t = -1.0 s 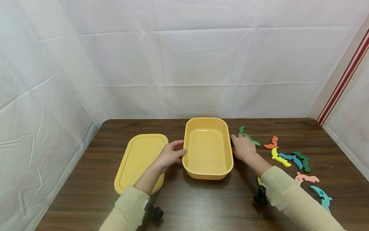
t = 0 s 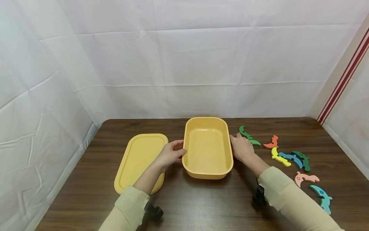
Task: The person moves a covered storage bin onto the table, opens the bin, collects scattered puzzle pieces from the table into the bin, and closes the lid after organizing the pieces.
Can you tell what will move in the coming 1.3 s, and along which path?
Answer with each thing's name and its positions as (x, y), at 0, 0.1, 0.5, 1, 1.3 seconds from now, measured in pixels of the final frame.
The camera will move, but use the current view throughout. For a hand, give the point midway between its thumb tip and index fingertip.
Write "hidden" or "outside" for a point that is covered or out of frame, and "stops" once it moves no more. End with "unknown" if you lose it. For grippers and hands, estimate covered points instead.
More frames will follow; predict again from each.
dark blue dolphin puzzle piece: (232, 141) (232, 141) (233, 140) (235, 137) (237, 135)
right hand: (225, 140) (225, 140) (227, 137) (229, 135) (230, 134)

